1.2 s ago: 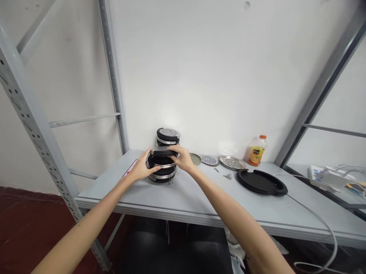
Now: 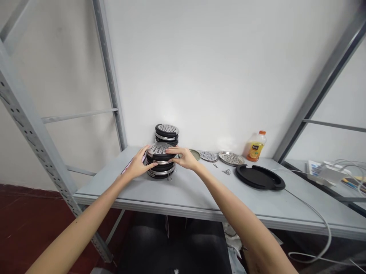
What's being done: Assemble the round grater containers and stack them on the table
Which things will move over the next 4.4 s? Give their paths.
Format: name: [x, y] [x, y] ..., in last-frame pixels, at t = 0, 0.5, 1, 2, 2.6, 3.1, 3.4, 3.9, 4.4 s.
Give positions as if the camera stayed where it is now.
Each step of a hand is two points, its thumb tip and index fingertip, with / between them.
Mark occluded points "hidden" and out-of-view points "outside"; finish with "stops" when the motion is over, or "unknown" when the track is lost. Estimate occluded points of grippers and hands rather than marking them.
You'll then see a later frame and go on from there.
shallow gold round tin base: [194, 155] [194, 155] [194, 155] [194, 155] [194, 155] [194, 155] [194, 155] [184, 158] [195, 165]
left hand: [156, 163]/[151, 145] [156, 163]/[152, 145] [187, 186]/[192, 170] [190, 172]/[191, 169] [189, 171]/[189, 168] [188, 171]/[188, 167] [190, 173]/[191, 171] [190, 173]/[191, 171] [193, 170]/[189, 156]
right hand: [169, 161]/[164, 153] [170, 161]/[164, 153] [204, 158]/[202, 154] [205, 168]/[202, 167] [205, 168]/[202, 168] [206, 167]/[202, 165] [195, 163]/[190, 156] [193, 155]/[192, 155] [210, 161]/[208, 163]

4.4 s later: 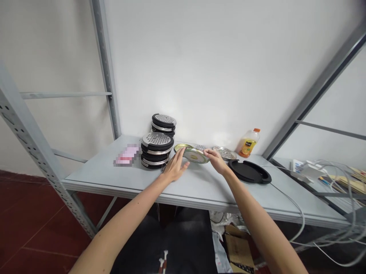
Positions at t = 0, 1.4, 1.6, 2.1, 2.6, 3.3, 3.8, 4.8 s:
shallow gold round tin base: [193, 155] [191, 166] [190, 166] [191, 167] [195, 170] stops
flat perforated metal disc: [201, 148] [201, 148] [201, 151] [205, 146] [198, 156] [194, 165] [197, 166] [198, 164]
left hand: [188, 162]/[185, 148] [193, 173]/[188, 173] [192, 172]/[188, 172] [191, 172]/[189, 168] [185, 164]/[184, 149] [183, 164]/[184, 152] [184, 164]/[187, 161] [185, 166]/[188, 166]
right hand: [205, 154]/[203, 156] [197, 156]/[201, 153] [199, 155]/[204, 152] [215, 150]/[212, 146] [207, 156]/[209, 151] [203, 164]/[201, 162] [205, 161]/[203, 160] [206, 169]/[201, 165]

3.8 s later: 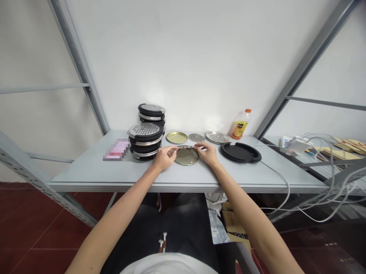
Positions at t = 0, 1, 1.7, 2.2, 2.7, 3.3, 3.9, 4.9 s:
left hand: [176, 152]/[179, 149] [177, 154]/[180, 154] [177, 154]/[179, 152] [178, 156]/[179, 158] [180, 158]/[183, 154] [182, 160]/[179, 154] [184, 161]/[179, 155] [182, 163]/[183, 153]
right hand: [196, 147]/[194, 146] [198, 155]/[193, 151] [190, 156]/[190, 152] [191, 155]/[191, 153] [194, 154]/[193, 152] [195, 153]/[193, 148] stops

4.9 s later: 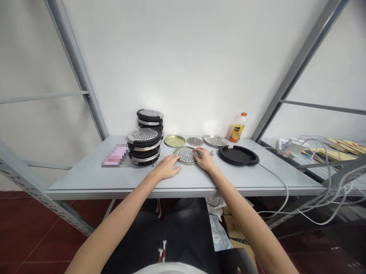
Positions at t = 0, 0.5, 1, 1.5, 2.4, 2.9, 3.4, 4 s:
left hand: [181, 168]/[182, 157] [181, 168]/[182, 161] [181, 168]/[183, 161] [181, 168]/[183, 161] [181, 168]/[183, 162] [179, 166]/[181, 161] [177, 162]/[177, 162] [175, 161]/[175, 161]
right hand: [195, 156]/[192, 152] [187, 161]/[187, 154] [185, 161]/[184, 151] [184, 162]/[186, 147] [184, 164]/[186, 148] [183, 162]/[184, 149] [200, 148]/[197, 145] [182, 147]/[178, 143]

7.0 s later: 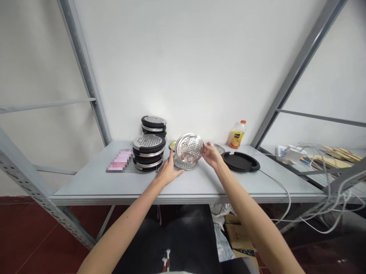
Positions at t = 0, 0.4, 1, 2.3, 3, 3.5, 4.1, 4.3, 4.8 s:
shiny perforated steel lid: [189, 149] [185, 154] [185, 156] [188, 161] stops
left hand: [183, 171]/[172, 149] [183, 170]/[175, 151] [182, 169]/[177, 157] [184, 171]/[178, 158] [182, 168]/[178, 156] [182, 167]/[177, 157] [182, 168]/[178, 160] [182, 168]/[177, 160] [182, 169]/[178, 164]
right hand: [204, 144]/[209, 145] [197, 151]/[197, 148] [195, 157]/[194, 149] [196, 157]/[194, 157] [192, 159]/[193, 159] [193, 158]/[193, 158] [193, 159]/[193, 161] [193, 159]/[193, 160] [193, 159]/[193, 157]

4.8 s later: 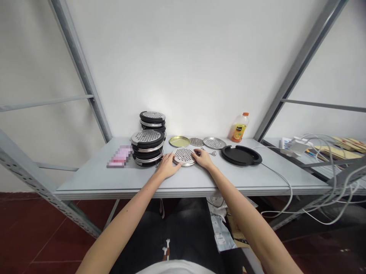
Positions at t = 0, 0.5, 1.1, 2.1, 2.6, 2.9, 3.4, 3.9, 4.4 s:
shallow gold round tin base: [185, 163] [184, 163] [185, 162] [184, 157] [186, 153] [188, 151] [186, 157] stops
shiny perforated steel lid: [185, 155] [184, 156] [185, 154] [184, 151] [187, 150] [188, 148] [186, 152] stops
left hand: [181, 163]/[177, 159] [183, 167]/[177, 156] [183, 164]/[177, 154] [177, 160]/[176, 150] [178, 158]/[179, 153] [177, 159]/[172, 146] [176, 161]/[179, 151] stops

